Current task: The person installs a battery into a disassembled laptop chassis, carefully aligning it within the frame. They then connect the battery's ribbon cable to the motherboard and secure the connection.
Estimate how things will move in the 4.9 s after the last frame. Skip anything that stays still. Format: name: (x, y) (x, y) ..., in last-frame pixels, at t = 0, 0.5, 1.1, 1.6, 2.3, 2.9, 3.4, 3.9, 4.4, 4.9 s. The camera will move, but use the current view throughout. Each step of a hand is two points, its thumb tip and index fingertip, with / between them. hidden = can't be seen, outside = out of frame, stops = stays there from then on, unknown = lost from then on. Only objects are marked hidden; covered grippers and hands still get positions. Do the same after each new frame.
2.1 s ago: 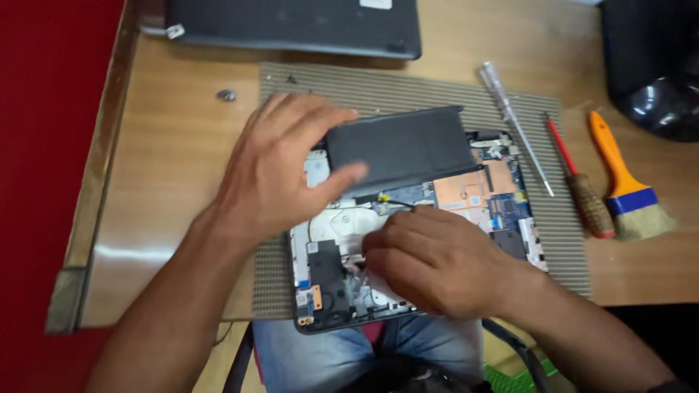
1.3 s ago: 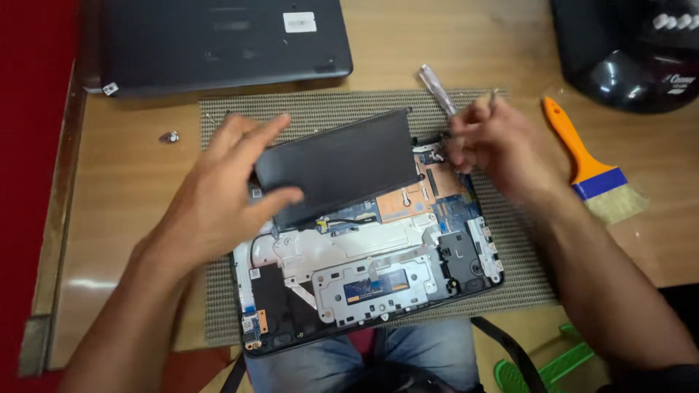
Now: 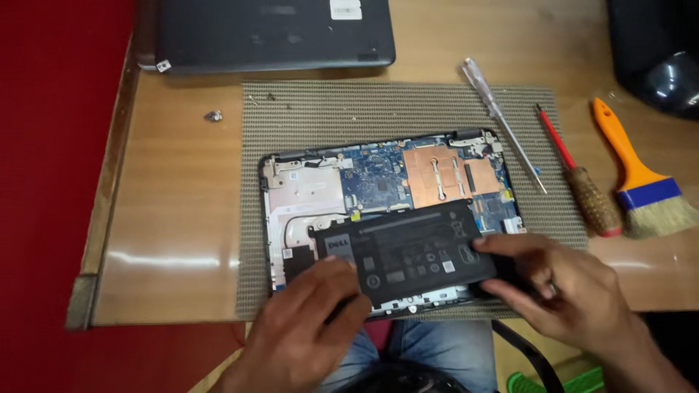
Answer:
small silver metal bracket: (552, 288) (540, 320) (520, 245) (520, 246) (564, 244) (582, 233) (596, 224) (575, 245) (555, 266) (535, 285)
left hand: (366, 297)/(363, 296) (370, 314)/(355, 264) (371, 306)/(358, 262) (365, 310)/(353, 266) (337, 302)/(346, 263) (329, 314)/(329, 249) (328, 316)/(330, 257) (312, 309)/(326, 244) (343, 329)/(331, 308) (343, 330)/(321, 313)
right hand: (486, 297)/(552, 298) (472, 295)/(533, 317) (485, 247)/(518, 250) (487, 242)/(518, 250) (519, 242)/(554, 255) (481, 281)/(534, 269) (566, 251)/(579, 251) (477, 288)/(526, 273) (470, 290)/(522, 280) (470, 288)/(528, 287)

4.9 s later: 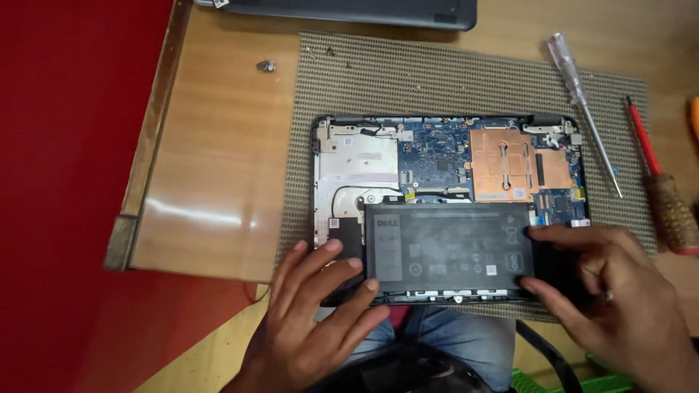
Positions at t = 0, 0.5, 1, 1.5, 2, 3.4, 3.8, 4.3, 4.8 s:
small silver metal bracket: (609, 295) (650, 289) hidden hidden hidden hidden hidden hidden hidden
left hand: (389, 310)/(372, 289) (385, 308)/(373, 290) (417, 347)/(421, 317) (395, 357)/(402, 337) (391, 293)/(387, 193) (381, 298)/(365, 191) (352, 294)/(357, 194) (368, 293)/(356, 190) (368, 296)/(370, 192)
right hand: (527, 286)/(601, 296) (567, 270)/(622, 285) (468, 336)/(427, 305) (446, 351)/(430, 355) (571, 261)/(614, 292) (513, 288)/(582, 303) (519, 286)/(583, 301) (521, 289)/(585, 299) (505, 280)/(551, 283)

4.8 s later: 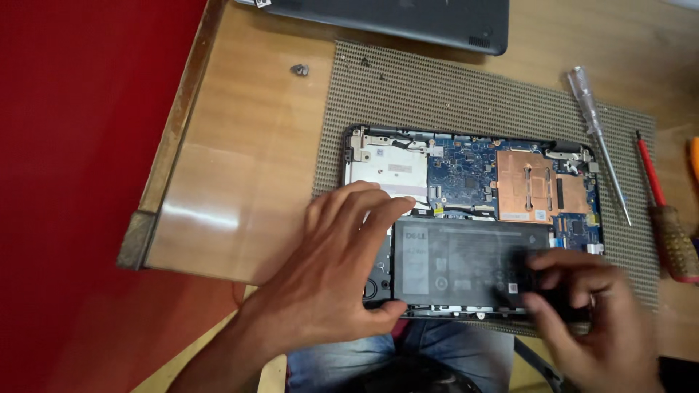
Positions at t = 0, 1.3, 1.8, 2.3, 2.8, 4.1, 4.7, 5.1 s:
black Dell laptop battery: (472, 264) (472, 265) (469, 263) (468, 266) (464, 263) (467, 279) stops
small silver metal bracket: hidden hidden hidden hidden hidden (459, 268) (408, 179) (401, 205)
left hand: (400, 309)/(413, 205) (407, 315)/(428, 200) (407, 308)/(435, 208) (405, 312)/(440, 219) (415, 308)/(454, 252) (410, 311)/(393, 271) (377, 165)/(399, 166) (382, 182)/(382, 173)
right hand: (529, 300)/(578, 305) (558, 284)/(622, 294) (559, 307)/(619, 289) (594, 301)/(663, 316) (607, 317)/(597, 325) (454, 268)/(425, 250) (427, 217)/(422, 203) (417, 247)/(402, 203)

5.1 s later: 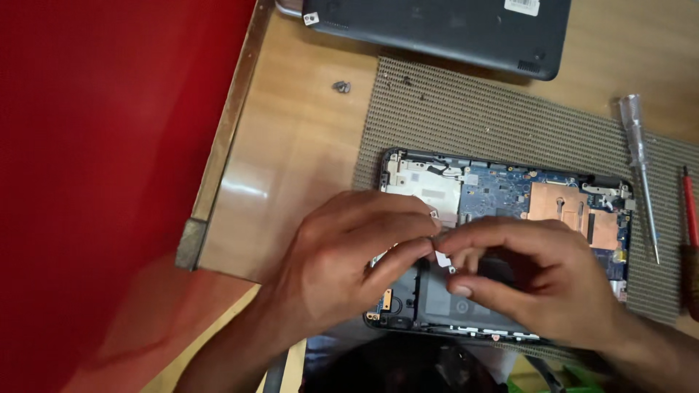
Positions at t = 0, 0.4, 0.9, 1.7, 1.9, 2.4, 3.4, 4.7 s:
small silver metal bracket: (441, 255) (410, 265) (394, 235) (386, 266) (379, 267) (375, 275) (377, 264) (379, 295)
left hand: (428, 240)/(428, 231) (407, 250)/(411, 249) (392, 240)/(388, 230) (336, 272)/(352, 269) (351, 304)/(362, 299) (358, 268)/(366, 273) (372, 280)/(376, 278) (364, 309)/(377, 310)
right hand: (451, 289)/(440, 246) (414, 311)/(415, 272) (405, 247)/(396, 217) (396, 263)/(389, 253) (385, 268)/(382, 256) (401, 298)/(390, 273) (386, 260)/(378, 258) (381, 287)/(379, 288)

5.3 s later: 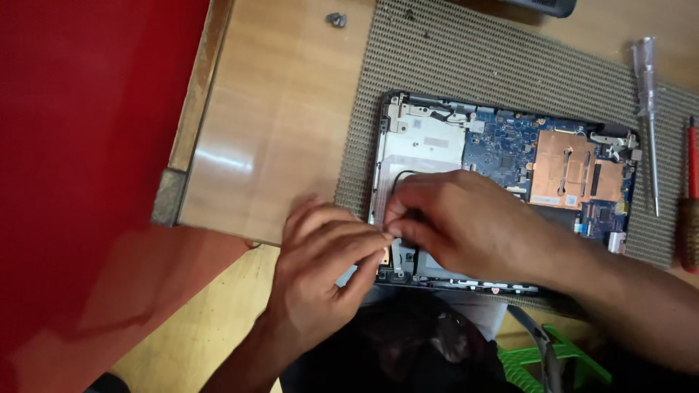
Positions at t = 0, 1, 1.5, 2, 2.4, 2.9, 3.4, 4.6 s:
small silver metal bracket: (393, 249) (389, 256) (391, 247) (384, 222) (386, 216) (388, 215) (385, 215) (390, 209)
left hand: (383, 242)/(389, 240) (384, 270)/(377, 265) (383, 274)/(373, 265) (383, 246)/(378, 246) (379, 230)/(382, 234) (386, 237)/(392, 239) (382, 237)/(388, 236) (410, 255)/(397, 249)
right hand: (392, 227)/(391, 231) (402, 253)/(384, 244) (403, 244)/(392, 231) (396, 209)/(385, 209) (389, 218)/(391, 209) (398, 197)/(384, 201) (397, 194)/(383, 197) (400, 201)/(381, 199)

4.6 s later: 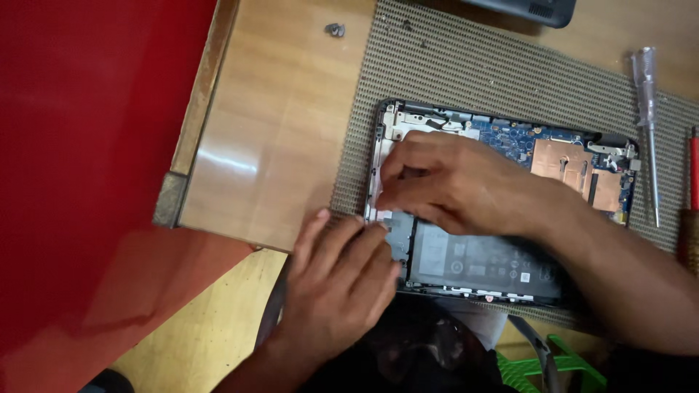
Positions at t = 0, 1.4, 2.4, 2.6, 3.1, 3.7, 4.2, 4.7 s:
small silver metal bracket: (381, 216) (446, 157) (511, 101) (498, 113) (488, 107) (484, 134) (479, 173) (485, 180)
left hand: (400, 262)/(387, 255) (425, 148)/(439, 148) (506, 119)/(524, 88) (498, 132)/(519, 105) (481, 129)/(485, 106) (484, 154)/(488, 134) (466, 177)/(487, 167) (470, 187)/(491, 173)
right hand: (391, 208)/(373, 205) (465, 177)/(457, 154) (526, 106)/(542, 76) (514, 111)/(520, 90) (528, 96)/(526, 75) (499, 131)/(495, 114) (496, 187)/(499, 185) (504, 193)/(488, 179)

